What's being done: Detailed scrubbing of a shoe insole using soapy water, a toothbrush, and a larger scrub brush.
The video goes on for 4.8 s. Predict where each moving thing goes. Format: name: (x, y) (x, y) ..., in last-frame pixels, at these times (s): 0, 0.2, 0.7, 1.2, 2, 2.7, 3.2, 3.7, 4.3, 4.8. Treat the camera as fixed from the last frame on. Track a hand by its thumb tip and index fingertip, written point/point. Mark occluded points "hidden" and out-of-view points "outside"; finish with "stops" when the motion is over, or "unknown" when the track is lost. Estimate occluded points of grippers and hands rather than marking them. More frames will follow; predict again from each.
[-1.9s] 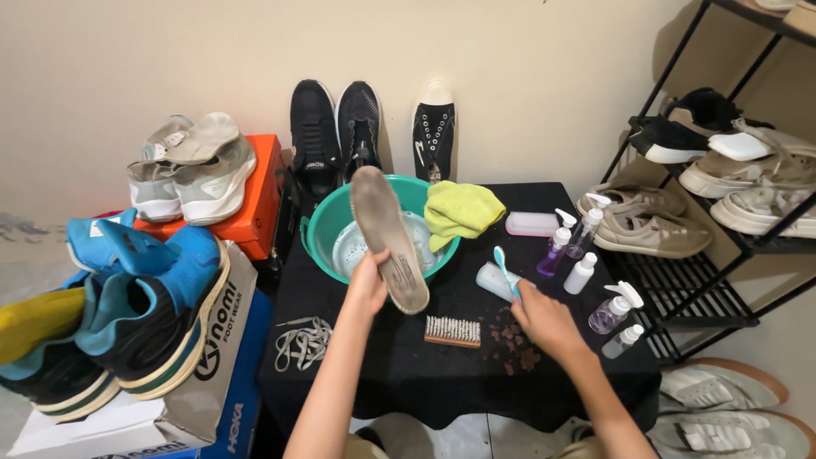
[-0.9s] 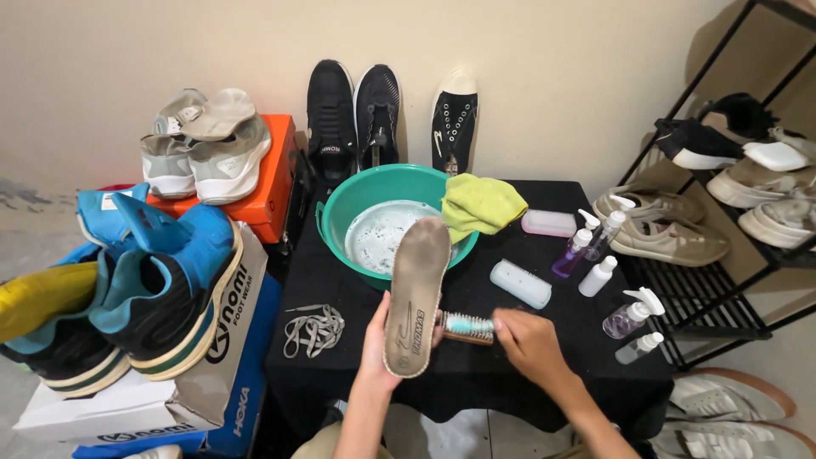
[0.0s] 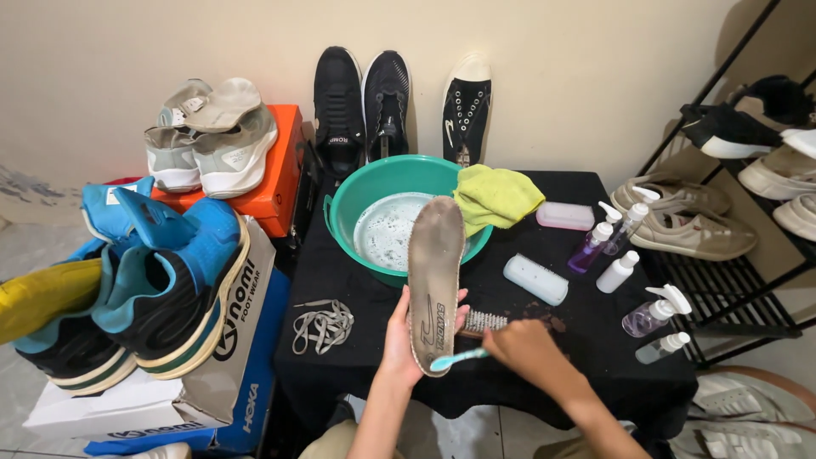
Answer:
teal and white toothbrush: (468, 356) (470, 341) (473, 333) (459, 362) (468, 324) (472, 352) (474, 323) (475, 352) (468, 344) (474, 318)
right hand: (489, 338)/(500, 344) (503, 323)/(502, 316) (505, 326)/(502, 312) (477, 343)/(487, 350) (504, 324)/(503, 311) (497, 330)/(520, 350) (512, 315)/(517, 316) (499, 327)/(521, 345) (495, 333)/(509, 342) (515, 314)/(511, 299)

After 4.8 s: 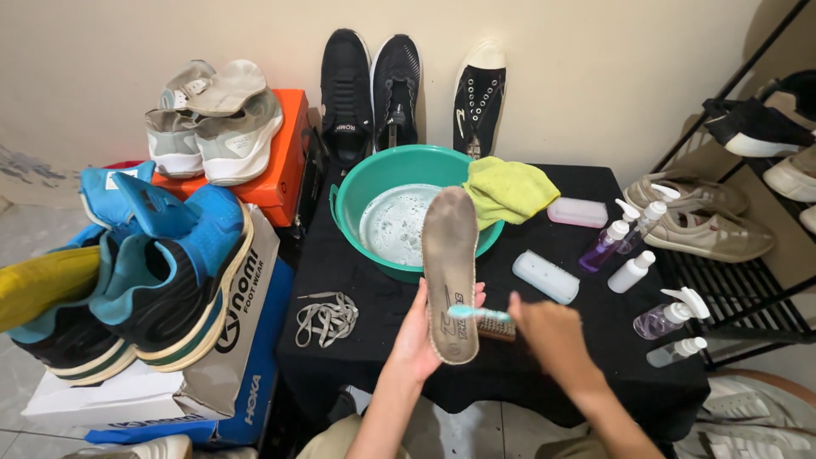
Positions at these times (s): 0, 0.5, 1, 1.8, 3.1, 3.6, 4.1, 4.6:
teal and white toothbrush: (483, 314) (470, 352) (483, 319) (472, 334) (469, 299) (471, 294) (478, 277) (466, 316)
right hand: (527, 311)/(523, 296) (496, 336)/(515, 350) (515, 309)/(533, 331) (498, 320)/(518, 344) (509, 303)/(498, 283) (510, 293)/(500, 279) (506, 271)/(526, 294) (505, 316)/(495, 296)

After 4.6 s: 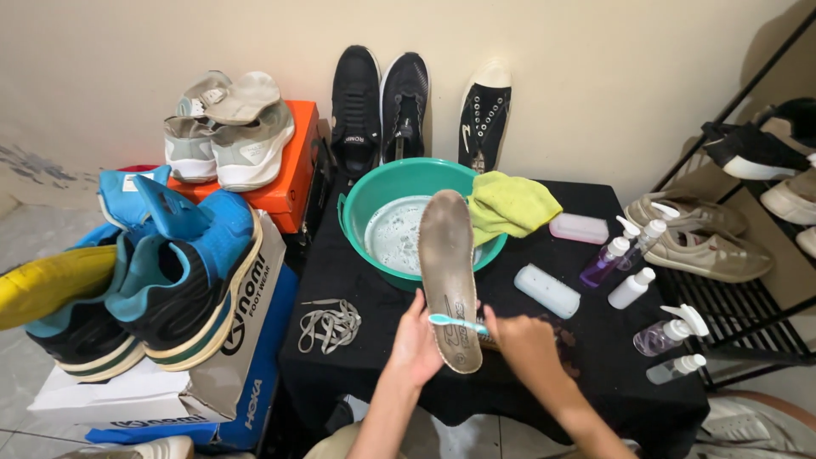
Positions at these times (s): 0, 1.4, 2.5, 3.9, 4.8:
teal and white toothbrush: (463, 324) (479, 333) (469, 342) (464, 322) (466, 339)
left hand: (420, 290)/(461, 291) (412, 279)/(451, 275) (414, 288)/(459, 281) stops
right hand: (502, 325)/(492, 305) (506, 322)/(528, 349) (499, 333)/(520, 352) (504, 325)/(503, 311) (500, 339)/(509, 340)

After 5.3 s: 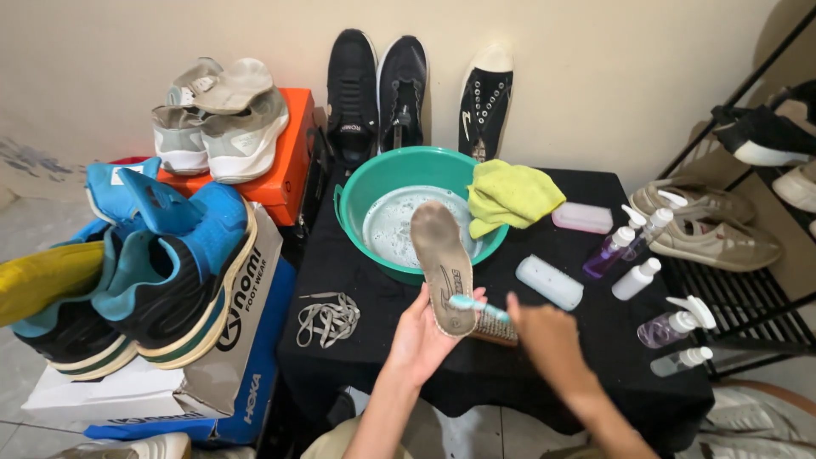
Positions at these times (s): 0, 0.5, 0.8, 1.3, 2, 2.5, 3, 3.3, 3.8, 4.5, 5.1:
teal and white toothbrush: (483, 307) (478, 313) (481, 310) (475, 333) (492, 314) (470, 327) (478, 307) (481, 303) (484, 294) (480, 323) (482, 328)
left hand: (426, 284)/(464, 279) (425, 288)/(461, 282) (429, 289)/(465, 284) (426, 289)/(462, 285) (428, 289)/(463, 286) (427, 291)/(463, 287) (431, 292)/(464, 286) (432, 294)/(464, 288) (431, 294)/(457, 290) (435, 297)/(461, 290) (438, 297)/(463, 295)
right hand: (527, 320)/(519, 293) (518, 317)/(512, 294) (520, 310)/(514, 293) (498, 326)/(520, 344) (518, 309)/(540, 349) (497, 325)/(516, 338) (521, 317)/(512, 292) (522, 314)/(514, 289) (524, 297)/(522, 287) (511, 324)/(526, 328) (519, 328)/(527, 324)

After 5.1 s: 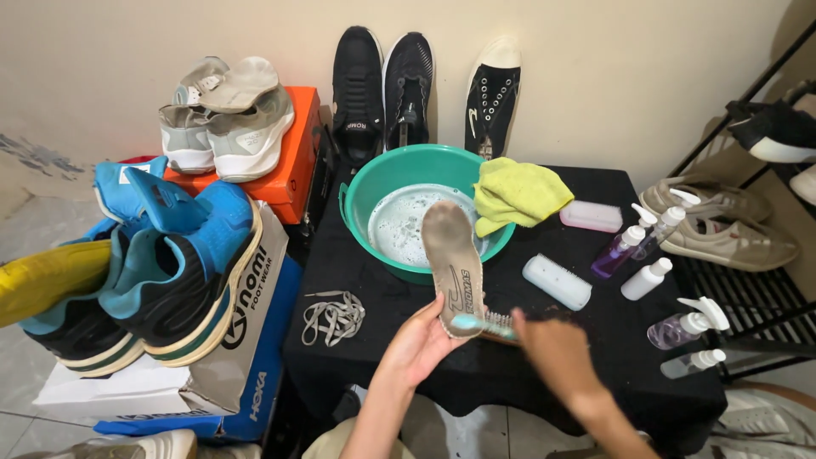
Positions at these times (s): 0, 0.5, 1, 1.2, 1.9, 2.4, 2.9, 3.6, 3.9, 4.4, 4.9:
teal and white toothbrush: (487, 326) (499, 299) (484, 302) (476, 304) (475, 284) (472, 280) (471, 275) (468, 296) (471, 288) (479, 268) (474, 290)
left hand: (441, 296)/(467, 293) (442, 316)/(472, 297) (457, 341)/(472, 302) (453, 344)/(467, 293) (449, 342)/(463, 286) (448, 343)/(463, 285) (447, 343)/(463, 286) (446, 344)/(460, 285) (447, 344)/(460, 284) (444, 342)/(459, 282) (415, 284)/(464, 279)
right hand: (524, 327)/(532, 323) (535, 298)/(547, 311) (528, 303)/(520, 285) (514, 302)/(516, 296) (500, 276)/(519, 293) (498, 273)/(516, 290) (497, 267)/(516, 286) (490, 282)/(515, 301) (495, 277)/(518, 300) (506, 263)/(525, 286) (497, 288)/(517, 303)

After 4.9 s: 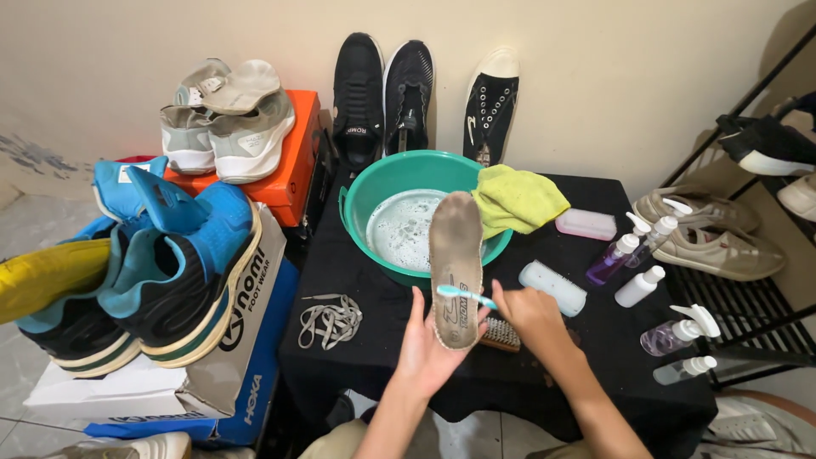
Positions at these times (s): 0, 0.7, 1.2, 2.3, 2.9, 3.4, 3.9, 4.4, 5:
dirty beige shoe insole: (456, 269) (455, 270) (451, 275) stops
teal and white toothbrush: (472, 296) (467, 329) (482, 316) (469, 334) (471, 334) (488, 314) (472, 321) (476, 328) (499, 297)
left hand: (415, 289)/(463, 284) (407, 290)/(464, 289) (426, 293)/(464, 284) (428, 295)/(464, 287) (429, 295)/(464, 286) (425, 290)/(463, 284) (432, 294)/(462, 286) (422, 290)/(461, 289) (442, 316)/(442, 285)
right hand: (495, 294)/(514, 309) (489, 323)/(513, 338) (507, 310)/(531, 329) (487, 337)/(500, 326) (496, 334)/(501, 326) (506, 309)/(532, 329) (492, 338)/(504, 340) (492, 349)/(500, 343) (505, 317)/(514, 318)

